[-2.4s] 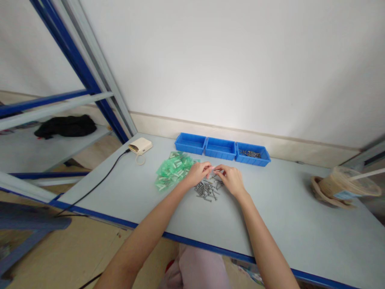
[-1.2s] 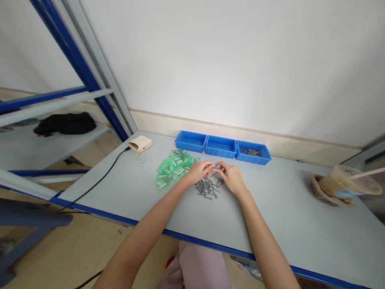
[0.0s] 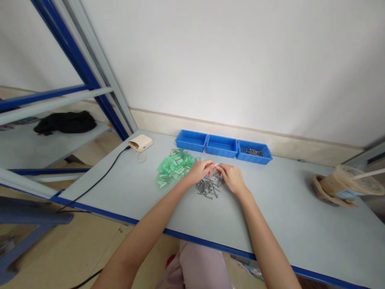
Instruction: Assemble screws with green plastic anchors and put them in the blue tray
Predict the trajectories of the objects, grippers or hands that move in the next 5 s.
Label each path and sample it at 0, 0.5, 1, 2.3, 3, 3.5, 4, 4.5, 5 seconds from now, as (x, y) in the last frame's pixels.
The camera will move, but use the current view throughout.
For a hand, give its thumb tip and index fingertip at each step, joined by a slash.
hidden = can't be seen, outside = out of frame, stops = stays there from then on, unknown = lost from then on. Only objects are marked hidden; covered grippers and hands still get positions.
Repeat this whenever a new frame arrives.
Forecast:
right hand: (218, 167)/(217, 174) (218, 167)/(217, 173) (221, 164)/(221, 171) (219, 179)/(218, 179) (221, 174)/(220, 174) (219, 170)/(217, 170) stops

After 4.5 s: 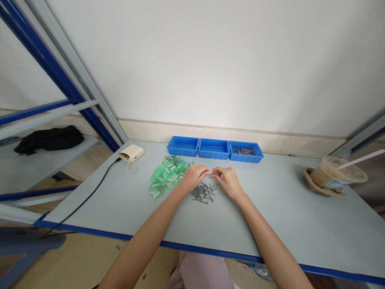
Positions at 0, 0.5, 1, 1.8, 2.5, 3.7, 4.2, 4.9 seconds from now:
left hand: (210, 173)/(209, 174) (210, 173)/(208, 178) (210, 173)/(208, 179) (209, 172)/(204, 180) (210, 171)/(202, 181) (211, 174)/(210, 175) (212, 176)/(210, 176) (211, 173)/(208, 179)

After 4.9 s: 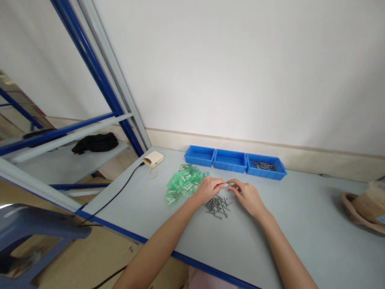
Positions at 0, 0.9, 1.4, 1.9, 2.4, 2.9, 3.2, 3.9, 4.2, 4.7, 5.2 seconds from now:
left hand: (226, 185)/(223, 191) (207, 167)/(207, 176) (214, 173)/(212, 180) (224, 184)/(222, 190) (223, 184)/(224, 186) (225, 184)/(222, 189) (226, 186)/(223, 188) (226, 186)/(224, 185) (224, 184)/(222, 189) (225, 185)/(221, 190) (224, 185)/(220, 192)
right hand: (231, 187)/(228, 185) (251, 166)/(250, 162) (220, 187)/(219, 187) (223, 189)/(223, 183) (227, 184)/(224, 185) (227, 184)/(226, 185) (228, 183)/(227, 185) (228, 185)/(225, 187) (226, 187)/(224, 187) stops

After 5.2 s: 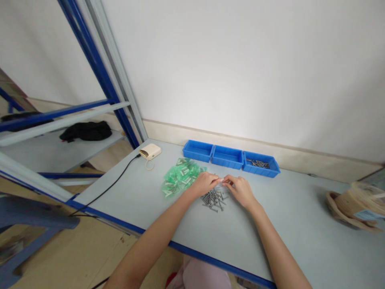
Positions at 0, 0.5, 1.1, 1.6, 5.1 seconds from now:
left hand: (222, 180)/(217, 186) (221, 179)/(219, 183) (225, 184)/(220, 185) (222, 181)/(219, 185) (211, 174)/(211, 173)
right hand: (223, 183)/(223, 183) (223, 183)/(222, 183) (224, 183)/(222, 186) (225, 181)/(222, 182) (336, 204)/(362, 204)

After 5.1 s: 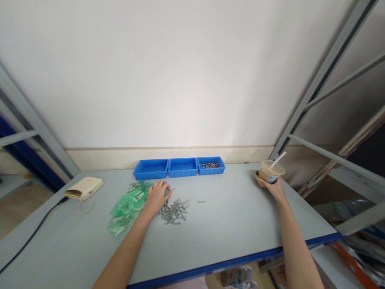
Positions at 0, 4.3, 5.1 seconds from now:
plastic cup of milk tea with straw: (271, 172) (255, 186) (274, 177)
right hand: (260, 180)/(272, 175) (244, 194)/(252, 186) (270, 186)/(292, 185)

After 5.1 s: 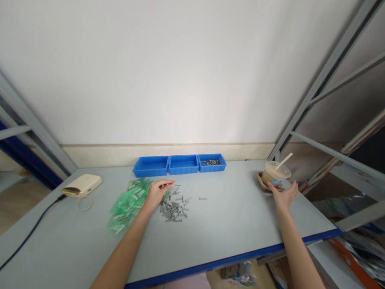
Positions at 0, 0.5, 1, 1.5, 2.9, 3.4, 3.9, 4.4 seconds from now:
left hand: (173, 184)/(174, 183) (175, 185)/(176, 186) (182, 188)/(182, 193) (182, 190)/(181, 193) (184, 189)/(181, 198) (184, 189)/(182, 195) (184, 190)/(182, 196) (182, 190)/(183, 192)
right hand: (271, 184)/(294, 182) (187, 191)/(184, 187) (187, 190)/(185, 188) (188, 192)/(184, 188) (187, 191)/(187, 192) stops

